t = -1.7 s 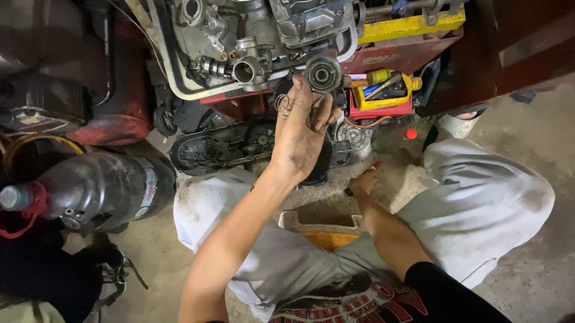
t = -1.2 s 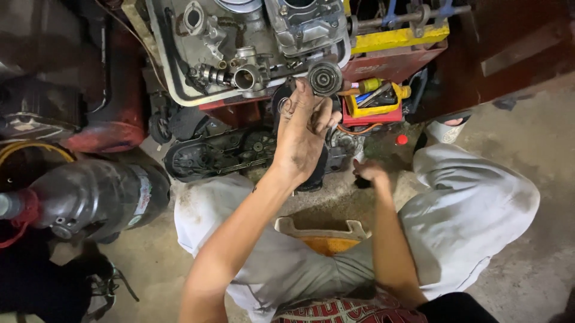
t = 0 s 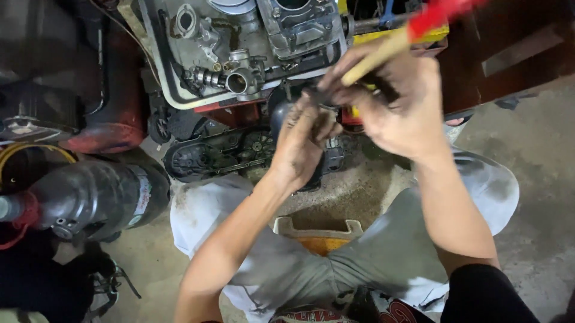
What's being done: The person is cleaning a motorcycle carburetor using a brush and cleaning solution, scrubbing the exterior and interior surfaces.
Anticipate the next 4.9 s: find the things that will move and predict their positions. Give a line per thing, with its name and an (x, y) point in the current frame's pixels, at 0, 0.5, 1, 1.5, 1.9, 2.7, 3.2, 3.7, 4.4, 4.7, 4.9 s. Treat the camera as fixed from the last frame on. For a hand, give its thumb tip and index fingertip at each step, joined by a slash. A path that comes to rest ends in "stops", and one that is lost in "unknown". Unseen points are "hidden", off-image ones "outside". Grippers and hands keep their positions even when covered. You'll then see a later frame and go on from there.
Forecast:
round metal carburetor cap: (322, 97) (334, 96) (337, 102) (327, 101) (328, 103) (332, 106) (331, 103) (332, 110) (338, 112) (337, 112) (328, 109)
wooden paintbrush with red tip: (386, 51) (415, 38) (448, 51) (439, 82) (445, 83) (448, 128) (451, 98) (451, 142) (450, 143) (458, 124) (435, 151)
left hand: (314, 109)/(323, 99) (313, 104)/(333, 94) (318, 103)/(335, 106) (310, 103)/(330, 91) (313, 109)/(329, 100) (317, 112)/(335, 97) (323, 125)/(331, 81) (317, 119)/(334, 98) (321, 113)/(322, 127) (320, 114)/(339, 112) (315, 111)/(326, 121)
right hand: (349, 99)/(337, 69) (366, 88)/(377, 59) (371, 80)/(378, 56) (347, 111)/(361, 95) (359, 117)/(360, 99) (371, 134)/(366, 126) (362, 107)/(412, 79) (357, 120)/(369, 118) (369, 98)/(372, 108) (380, 104)/(387, 107) (348, 120)/(359, 128)

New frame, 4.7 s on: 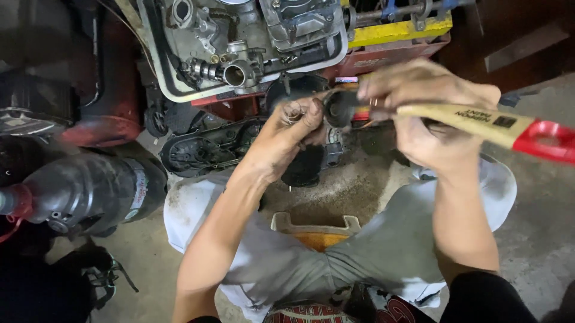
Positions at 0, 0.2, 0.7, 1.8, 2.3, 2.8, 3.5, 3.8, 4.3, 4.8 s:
round metal carburetor cap: (338, 108) (328, 104) (332, 105) (330, 105) (342, 109) (353, 73) (337, 55) (346, 70) (338, 73) (334, 73)
wooden paintbrush with red tip: (463, 119) (437, 148) (455, 119) (452, 120) (479, 98) (494, 59) (471, 54) (495, 37) (455, 78) (454, 100)
thin metal coil spring: (291, 112) (286, 113) (285, 113) (284, 112) (294, 118) (300, 84) (288, 74) (293, 82) stops
left hand: (320, 109)/(339, 107) (315, 106)/(326, 116) (314, 111)/(334, 89) (314, 114)/(331, 88) (325, 112)/(328, 122) (333, 69)/(333, 91) (317, 66)/(334, 40) (329, 73)/(348, 55) (319, 71)/(341, 64) (319, 73)/(338, 60)
right hand: (381, 99)/(389, 102) (348, 115)/(360, 124) (367, 117)/(378, 114) (365, 120)/(367, 122) (388, 92)/(415, 76) (380, 76)/(414, 57) (378, 51)/(404, 24) (391, 62)/(412, 36) (364, 64)/(388, 42) (358, 90)/(372, 78)

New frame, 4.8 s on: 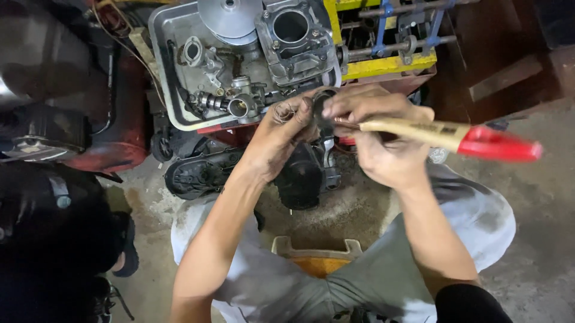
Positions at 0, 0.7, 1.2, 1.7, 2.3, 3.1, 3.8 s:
round metal carburetor cap: (323, 105) (321, 105) (328, 111) (329, 113) (328, 114) (333, 113) (325, 112)
wooden paintbrush with red tip: (424, 132) (417, 131) (434, 104) (439, 114) (436, 113) (450, 120) (430, 140)
left hand: (310, 106)/(328, 93) (307, 107)/(327, 94) (316, 117)/(333, 96) (313, 115)/(329, 104) (313, 115)/(311, 129) (324, 127)/(333, 98) (312, 118)/(327, 99)
right hand: (343, 122)/(353, 113) (333, 115)/(350, 107) (358, 133)/(368, 106) (366, 108)/(383, 89) (365, 135)/(366, 114) (369, 115)/(382, 99) (345, 129)/(352, 127)

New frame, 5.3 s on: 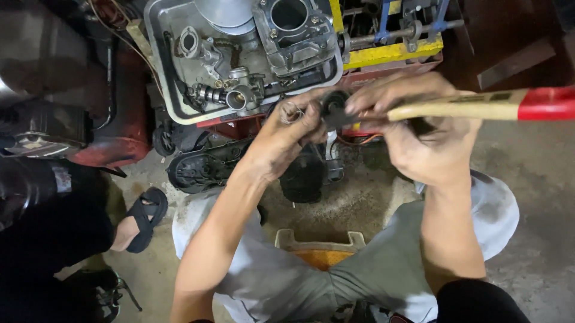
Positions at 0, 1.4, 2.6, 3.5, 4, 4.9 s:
wooden paintbrush with red tip: (463, 107) (464, 117) (439, 156) (458, 118) (429, 160) (461, 149)
thin metal coil spring: (290, 112) (289, 119) (287, 114) (286, 115) (286, 113) (289, 127)
left hand: (317, 110)/(338, 93) (322, 128)/(335, 94) (311, 114)/(327, 97) (316, 116)/(336, 98) (315, 117)/(330, 90) (332, 139)/(333, 91)
right hand: (369, 116)/(387, 98) (368, 119)/(381, 108) (344, 123)/(353, 126) (367, 112)/(384, 98) (347, 126)/(350, 126) (365, 125)/(384, 116)

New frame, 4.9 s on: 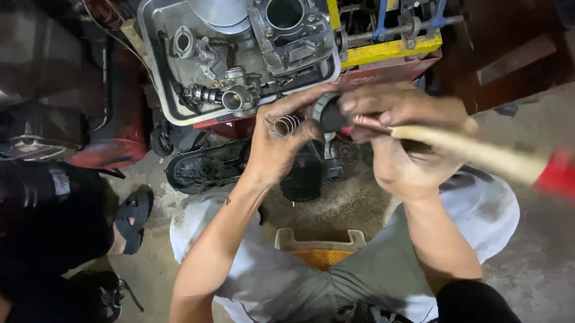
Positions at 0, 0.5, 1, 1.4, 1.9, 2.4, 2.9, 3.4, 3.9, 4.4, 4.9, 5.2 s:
round metal carburetor cap: (328, 111) (324, 112) (324, 115) (323, 107) (326, 106) (322, 104) (312, 102) (317, 112) (319, 97) (326, 103) (334, 106) (331, 103)
wooden paintbrush with red tip: (463, 148) (461, 153) (458, 152) (444, 170) (444, 162) (446, 165) (472, 96) (458, 112) (450, 124) (458, 115) (450, 136) (448, 99)
thin metal coil spring: (285, 126) (279, 130) (282, 129) (279, 123) (282, 122) (279, 122) (267, 121) (276, 128) (273, 123) (285, 120) (291, 115) (289, 115)
left hand: (329, 138)/(329, 88) (326, 137)/(323, 88) (321, 145)/(325, 91) (319, 133)/(323, 83) (322, 132)/(327, 83) (315, 129)/(322, 82) (294, 121)/(314, 80) (314, 139)/(320, 86) (325, 125)/(307, 73) (313, 113)/(332, 81) (318, 112)/(340, 90) (320, 112)/(339, 85)
right hand: (362, 123)/(382, 114) (364, 143)/(380, 122) (362, 141)/(376, 125) (349, 139)/(360, 131) (348, 138)/(360, 128) (339, 138)/(358, 128) (400, 95)/(452, 76) (368, 115)/(431, 84) (342, 116)/(389, 89) (358, 103)/(408, 81) (350, 94)/(378, 86) (357, 102)/(380, 88)

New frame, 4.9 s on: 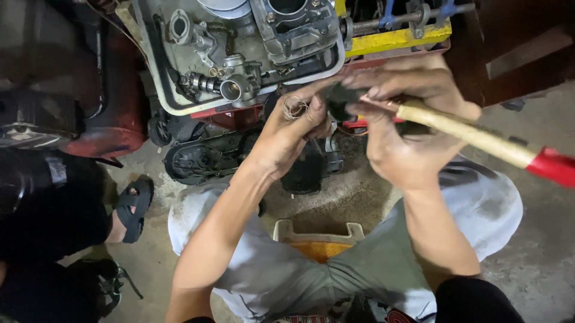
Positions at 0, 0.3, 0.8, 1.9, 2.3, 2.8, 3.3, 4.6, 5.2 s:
round metal carburetor cap: (339, 100) (336, 96) (330, 89) (332, 94) (333, 94) (334, 93) (336, 93) (329, 98) (329, 97)
wooden paintbrush with red tip: (458, 129) (456, 92) (456, 113) (440, 67) (455, 80) (468, 93) (459, 71) (433, 102) (440, 117)
thin metal coil spring: (295, 108) (293, 108) (304, 126) (297, 121) (308, 125) (311, 126) (312, 125) (288, 99) (286, 98)
left hand: (322, 105)/(344, 83) (324, 104)/(343, 78) (330, 112)/(318, 61) (352, 124)/(332, 65) (334, 115)/(326, 66) (344, 117)/(325, 68) (345, 118)/(326, 66) (315, 96)/(326, 105) (312, 102)/(318, 104)
right hand: (355, 86)/(386, 78) (363, 95)/(386, 80) (344, 115)/(369, 96) (355, 92)/(377, 61) (348, 111)/(379, 79) (369, 72)/(406, 47) (357, 76)/(383, 51) (354, 88)/(354, 74) (353, 127)/(345, 104)

